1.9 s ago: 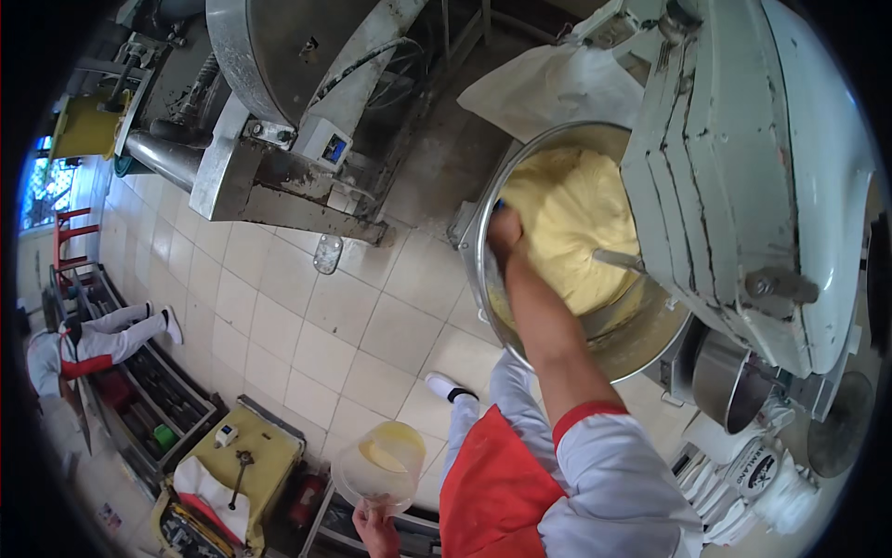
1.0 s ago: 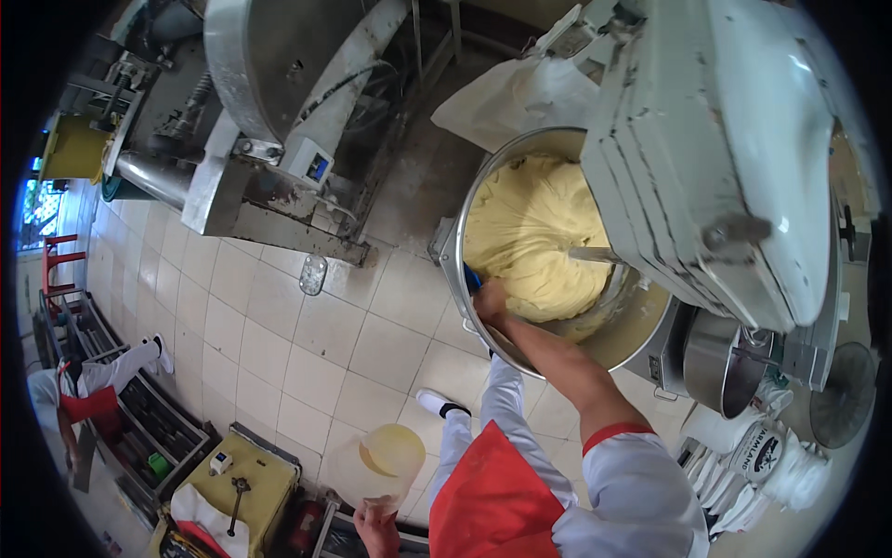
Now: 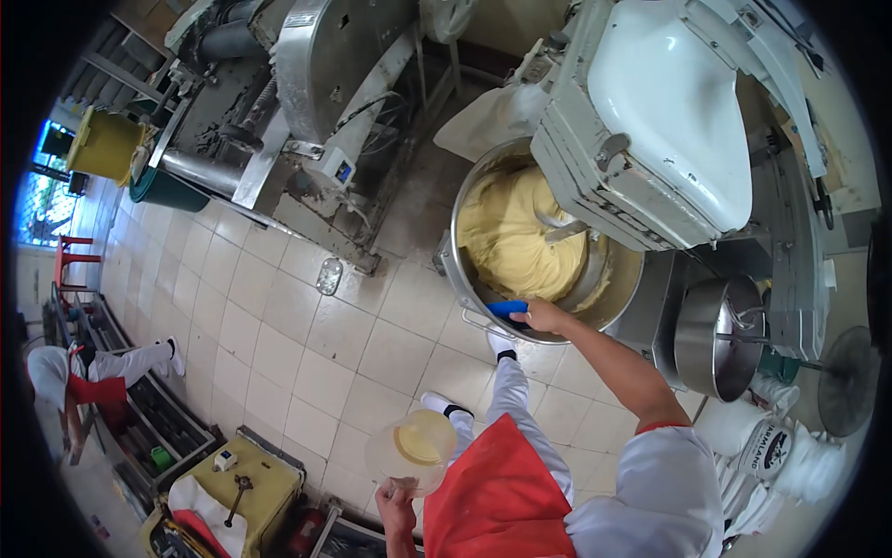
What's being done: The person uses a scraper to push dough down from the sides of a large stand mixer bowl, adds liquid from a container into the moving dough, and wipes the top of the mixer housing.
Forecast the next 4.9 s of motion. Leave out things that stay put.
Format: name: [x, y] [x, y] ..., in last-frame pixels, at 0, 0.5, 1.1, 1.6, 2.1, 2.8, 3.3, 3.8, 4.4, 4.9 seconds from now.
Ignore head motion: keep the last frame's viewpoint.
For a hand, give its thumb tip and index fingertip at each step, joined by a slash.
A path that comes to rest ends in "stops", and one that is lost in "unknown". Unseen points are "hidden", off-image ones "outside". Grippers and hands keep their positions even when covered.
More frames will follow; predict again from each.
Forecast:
blue plastic dough scraper: [507, 308] [463, 251] [479, 281] [479, 242] [486, 265] [496, 298] [464, 246] [479, 284] [501, 313] [521, 340]
clear plastic measuring jug: [410, 452] [395, 434] [427, 467] [400, 442] [413, 458] [402, 466] [415, 434] [432, 467] [360, 438] [391, 364]
left hand: [405, 486]/[412, 482] [404, 479]/[404, 465] [425, 501]/[427, 497] [404, 469]/[409, 465] [425, 493]/[417, 483] [406, 498]/[411, 492] [415, 463]/[420, 460] [431, 498]/[435, 497] [363, 473]/[368, 466] [392, 408]/[394, 406]
right hand: [514, 315]/[511, 309] [464, 262]/[466, 262] [486, 292]/[489, 289] [479, 249]/[481, 252] [474, 215]/[479, 216] [500, 307]/[503, 302] [462, 249]/[466, 251] [483, 286]/[483, 281] [559, 274]/[564, 275] [532, 337]/[535, 329]

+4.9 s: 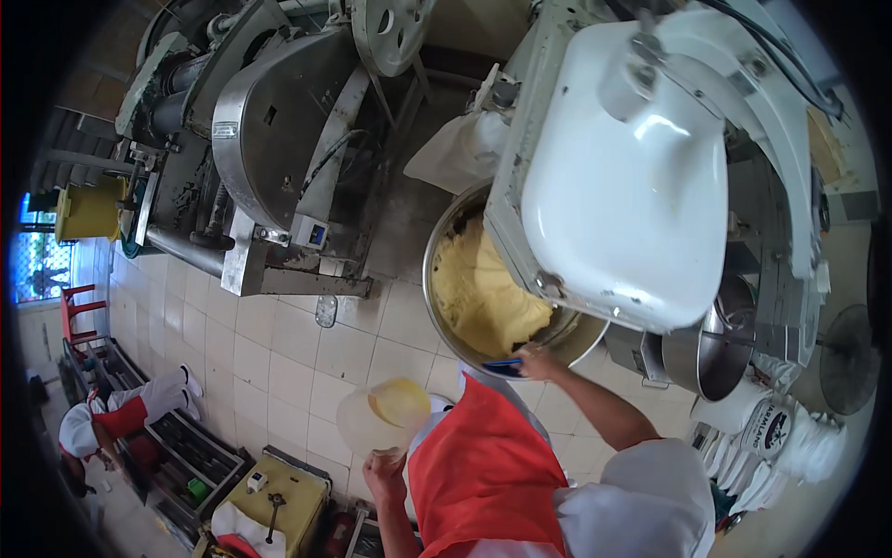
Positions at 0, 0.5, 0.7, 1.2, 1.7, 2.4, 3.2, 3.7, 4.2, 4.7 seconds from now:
blue plastic dough scraper: [503, 367] [448, 284] [461, 303] [494, 353] [465, 340] [473, 337] [486, 332] [481, 325] [483, 332] [550, 310]
clear plastic measuring jug: [385, 417] [384, 432] [376, 466] [389, 480] [358, 458] [397, 465] [356, 437] [378, 414] [376, 386] [368, 393]
left hand: [390, 454]/[392, 451] [395, 469]/[386, 463] [395, 499]/[387, 492] [388, 504]/[396, 502] [358, 487]/[365, 478] [397, 500]/[403, 495] [357, 467]/[360, 470] [377, 447]/[379, 458] [375, 418]/[376, 421] [366, 426]/[368, 428]
right hand: [513, 364]/[515, 354] [443, 290]/[448, 288] [439, 249]/[448, 246] [507, 352]/[511, 342] [479, 344]/[484, 333] [449, 263]/[457, 261] [502, 333]/[501, 314] [472, 327]/[482, 314] [486, 334]/[488, 324] [541, 303]/[555, 302]

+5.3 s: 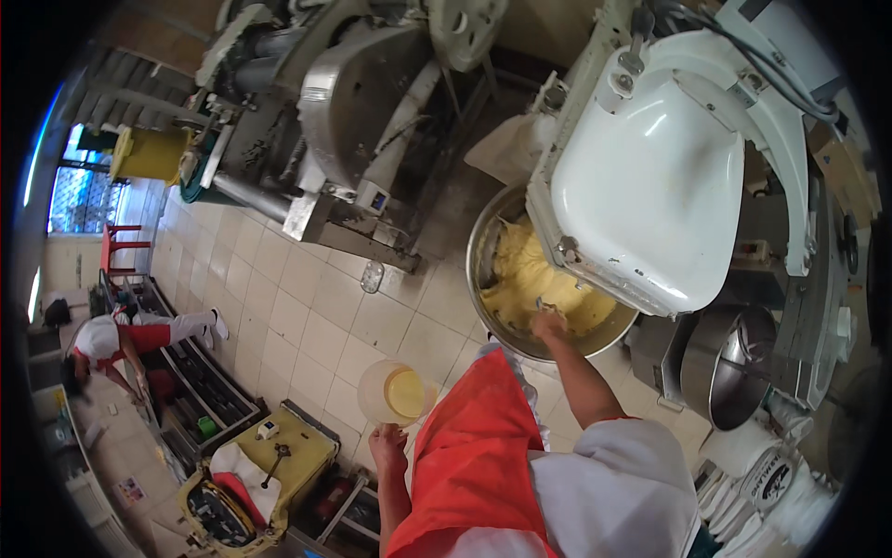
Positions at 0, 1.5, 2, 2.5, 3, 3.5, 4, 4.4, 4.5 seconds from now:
clear plastic measuring jug: [396, 393] outside outside stops
left hand: [388, 422]/[392, 426] outside outside outside outside outside outside outside outside
right hand: [536, 314]/[539, 308] outside outside outside outside outside outside outside outside

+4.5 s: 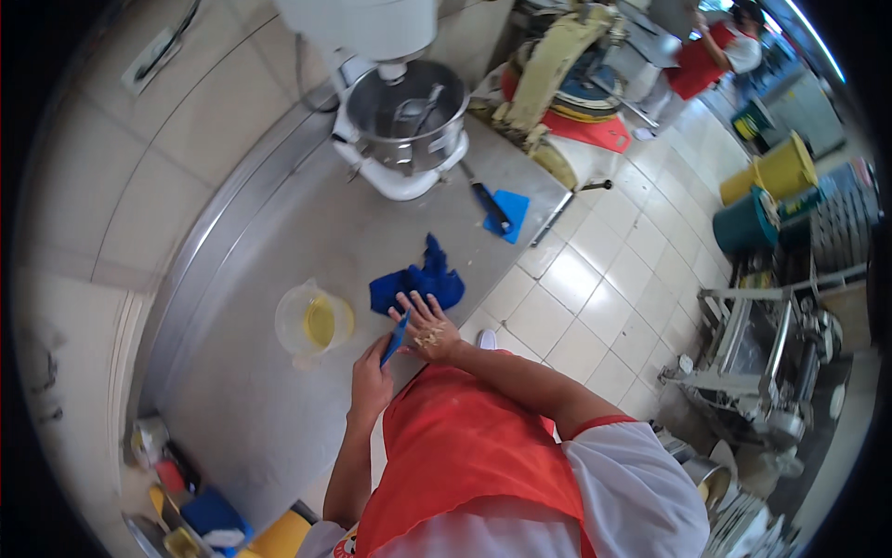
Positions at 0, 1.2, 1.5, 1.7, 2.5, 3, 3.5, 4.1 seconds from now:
blue plastic dough scraper: [394, 339] [402, 363] [385, 357] [372, 361] [383, 364] [459, 381] [675, 421] [700, 493]
left hand: [385, 358]/[390, 333] [403, 379]/[399, 375] [386, 375]/[384, 373] [379, 377]/[377, 376] [381, 383]/[377, 375] [466, 398]/[458, 388] [672, 437]/[672, 432] [699, 499]/[698, 496]
right hand: [404, 350]/[397, 308] [384, 378]/[363, 353] [386, 374]/[365, 352] [386, 375]/[365, 354] [392, 373]/[369, 353] [494, 386]/[493, 333] [674, 456]/[688, 435] [719, 498]/[716, 499]

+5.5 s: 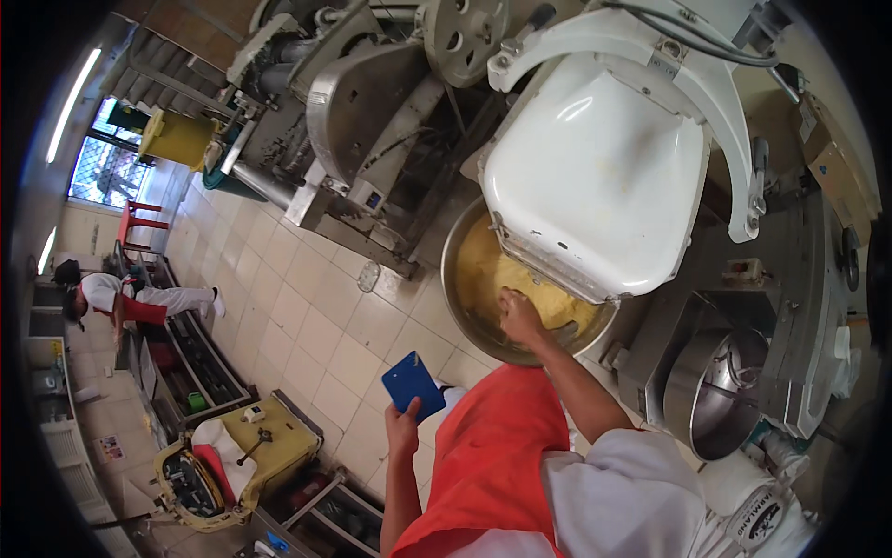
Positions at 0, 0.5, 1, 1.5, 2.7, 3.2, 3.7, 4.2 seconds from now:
blue plastic dough scraper: [414, 388] [442, 321] [481, 352] [489, 329] [501, 352] [493, 363] [500, 377] [501, 378]
left hand: [415, 397]/[416, 392] [440, 374]/[431, 351] [471, 354]/[465, 345] [465, 345]/[465, 343] [489, 372]/[491, 336] [486, 363]/[486, 353] [495, 354]/[490, 328] [470, 336]/[469, 325]
right hand: [493, 315]/[498, 303] [442, 350]/[451, 277] [469, 367]/[449, 327] [487, 355]/[486, 300] [505, 381]/[490, 323] [495, 382]/[471, 343] [503, 387]/[483, 353] [491, 385]/[481, 357]

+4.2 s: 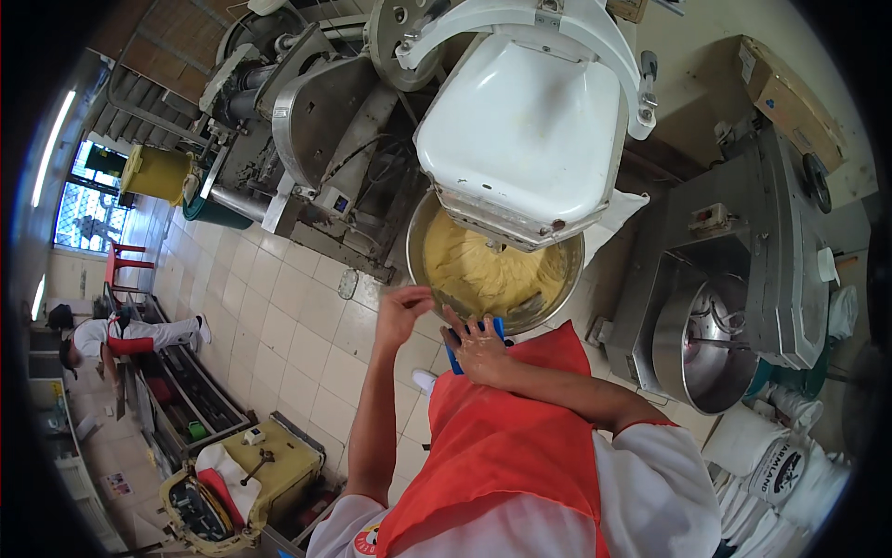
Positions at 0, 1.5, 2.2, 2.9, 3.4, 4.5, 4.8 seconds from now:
blue plastic dough scraper: [470, 345] [565, 351] [434, 320] [425, 315] [405, 368] [402, 453] [414, 445]
left hand: [432, 306]/[431, 296] [485, 282]/[478, 281] [419, 321]/[430, 321] [413, 320]/[416, 323] [394, 374]/[399, 380] [390, 460]/[398, 464] [402, 451]/[409, 456]
right hand: [461, 352]/[448, 327] [560, 373]/[574, 329] [447, 316]/[443, 288] [473, 295]/[471, 291] [488, 309]/[485, 280] [510, 282]/[509, 283] [481, 267]/[492, 263]

